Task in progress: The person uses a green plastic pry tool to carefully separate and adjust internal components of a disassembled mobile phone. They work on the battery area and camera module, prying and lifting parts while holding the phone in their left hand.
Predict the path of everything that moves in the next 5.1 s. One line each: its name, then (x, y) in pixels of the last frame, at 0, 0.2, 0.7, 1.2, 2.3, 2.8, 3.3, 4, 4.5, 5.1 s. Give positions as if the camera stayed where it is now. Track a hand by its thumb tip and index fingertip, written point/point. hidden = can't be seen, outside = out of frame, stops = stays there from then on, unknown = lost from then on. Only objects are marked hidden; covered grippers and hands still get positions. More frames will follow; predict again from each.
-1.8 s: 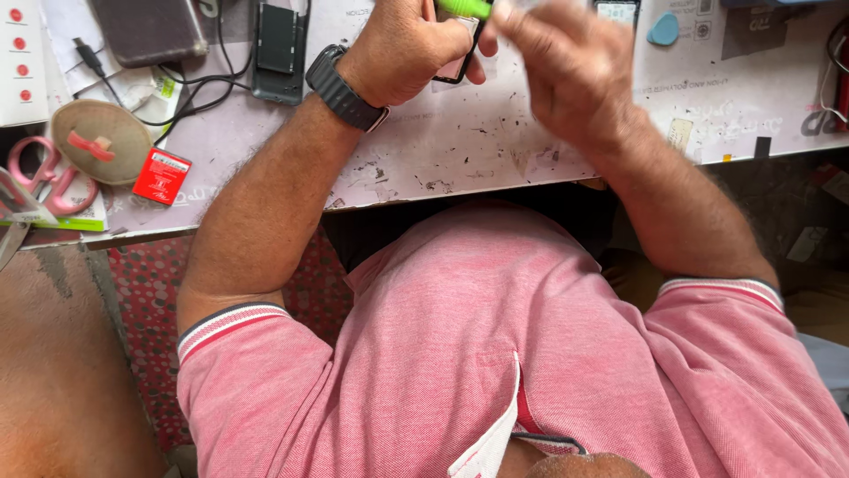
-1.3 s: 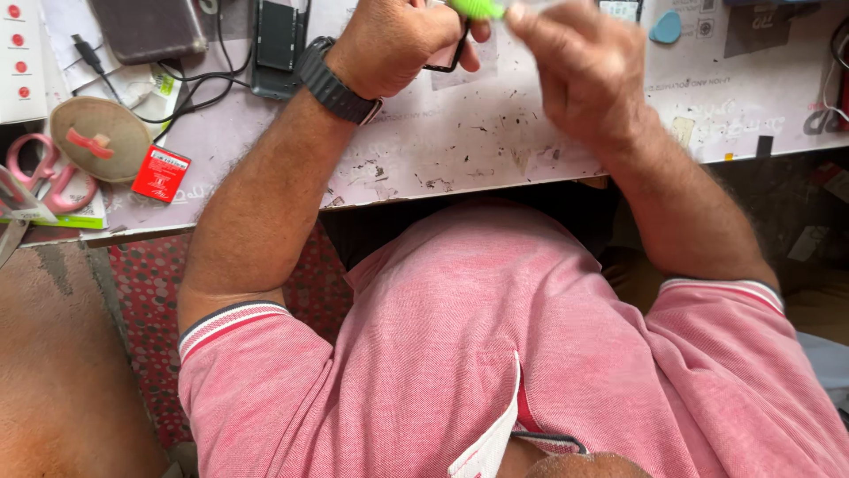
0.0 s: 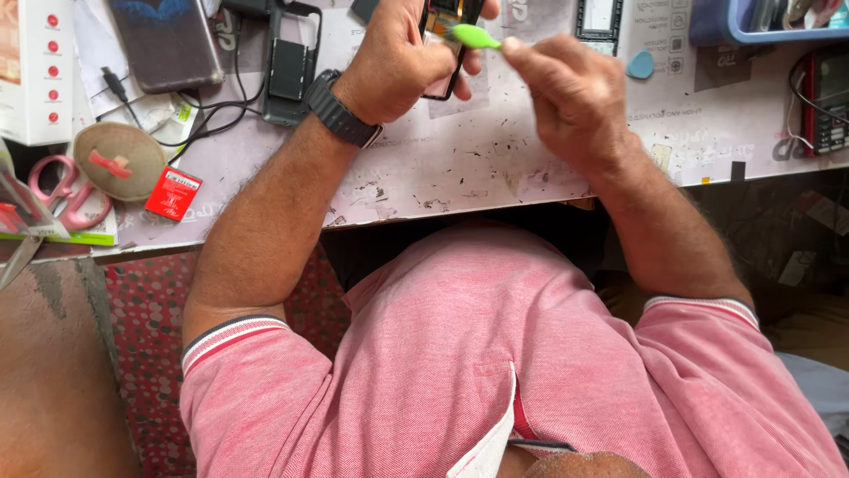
disassembled black mobile phone: (448, 29) (454, 28) (453, 30) (452, 30) (456, 41) (457, 47) (454, 58) stops
green toothbrush-like tool: (495, 44) (477, 41) (494, 47) (480, 43) (483, 46) (471, 43) (479, 48) (486, 49) (487, 44) (495, 42)
left hand: (451, 52)/(497, 6) (460, 49)/(494, 11) (449, 56)/(485, 17) (458, 50)/(486, 12) (459, 58)/(493, 28) (461, 56)/(478, 55) (463, 61)/(481, 64) stops

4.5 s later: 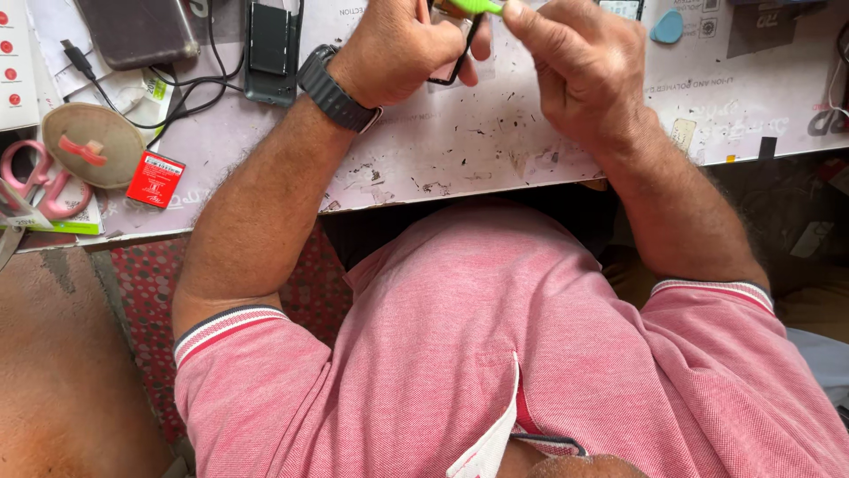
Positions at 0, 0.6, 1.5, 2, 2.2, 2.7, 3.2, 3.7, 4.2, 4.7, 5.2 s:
left hand: (459, 32)/(486, 32) (456, 35)/(487, 29) (456, 30)/(485, 27) (458, 29)/(490, 24) (464, 31)/(485, 35) (467, 34)/(487, 36) (458, 34)/(487, 34) (460, 36)/(479, 47) (457, 37)/(479, 45) (465, 39)/(480, 50) (458, 42)/(478, 52)

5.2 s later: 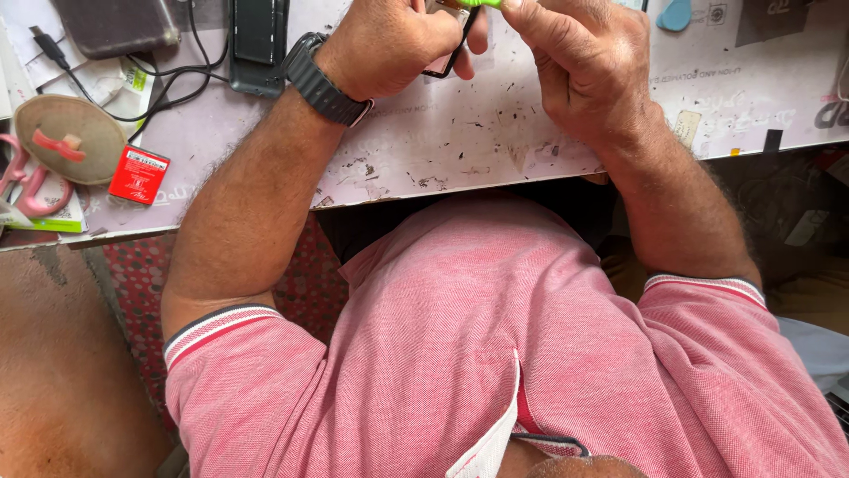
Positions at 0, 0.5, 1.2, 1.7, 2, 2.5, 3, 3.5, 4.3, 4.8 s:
disassembled black mobile phone: (452, 17) (451, 20) (450, 22) (449, 27) (447, 30) (444, 33) (448, 32) (447, 34) (447, 26) (444, 18)
right hand: (533, 24)/(509, 2) (529, 21)/(507, 3) (535, 24)/(510, 3) (541, 6)/(534, 14) (544, 3)/outside (540, 10)/outside (543, 17)/(503, 2) (543, 17)/(501, 9) (543, 22)/(514, 5) (539, 21)/(510, 0)

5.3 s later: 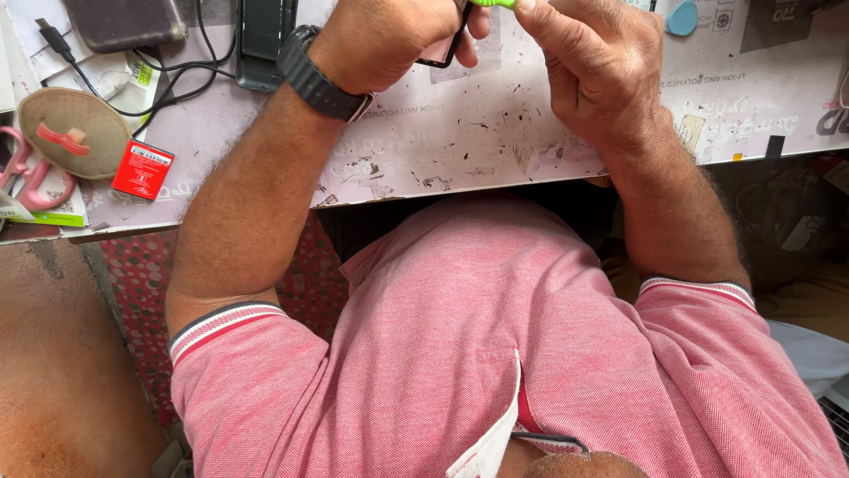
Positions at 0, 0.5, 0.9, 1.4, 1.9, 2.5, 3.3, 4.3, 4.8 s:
disassembled black mobile phone: (448, 23) (454, 20) (464, 30) (460, 28) (461, 31) (458, 24) (464, 33) (462, 28) (460, 25)
left hand: (456, 8)/(483, 23) (464, 18)/(486, 33) (473, 32)/(493, 44) (468, 30)/(488, 45) (474, 32)/(491, 45) (464, 24)/(486, 39) (479, 33)/(493, 47) (473, 27)/(490, 43) (467, 29)/(486, 39)

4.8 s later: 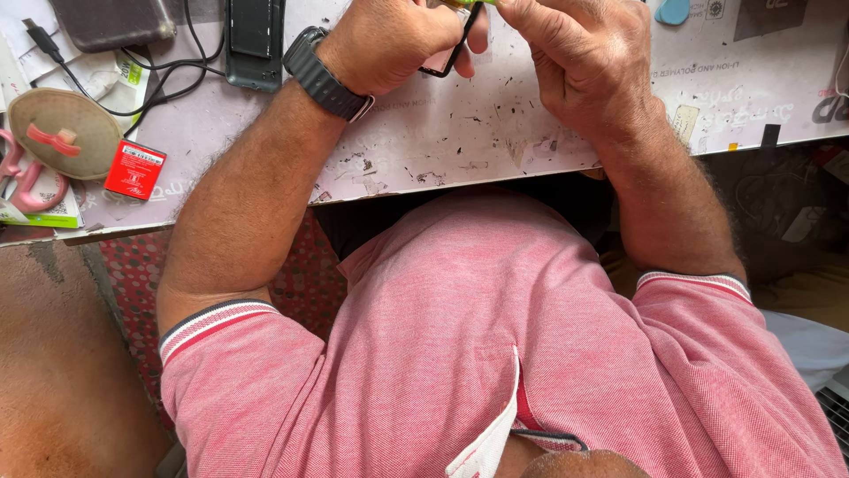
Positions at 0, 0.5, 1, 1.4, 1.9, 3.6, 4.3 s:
disassembled black mobile phone: (452, 20) (437, 19) (438, 24) stops
green toothbrush-like tool: (491, 1) outside (453, 44) hidden hidden hidden (692, 26)
left hand: (459, 23)/(478, 34) outside outside/(461, 42) outside/(473, 6) outside/(474, 15) outside/(463, 22) outside/(473, 1)
right hand: (534, 14)/outside (536, 18)/outside (498, 52)/(459, 36) (544, 16)/outside (538, 11)/outside (618, 55)/(632, 44) (600, 80)/(598, 47)

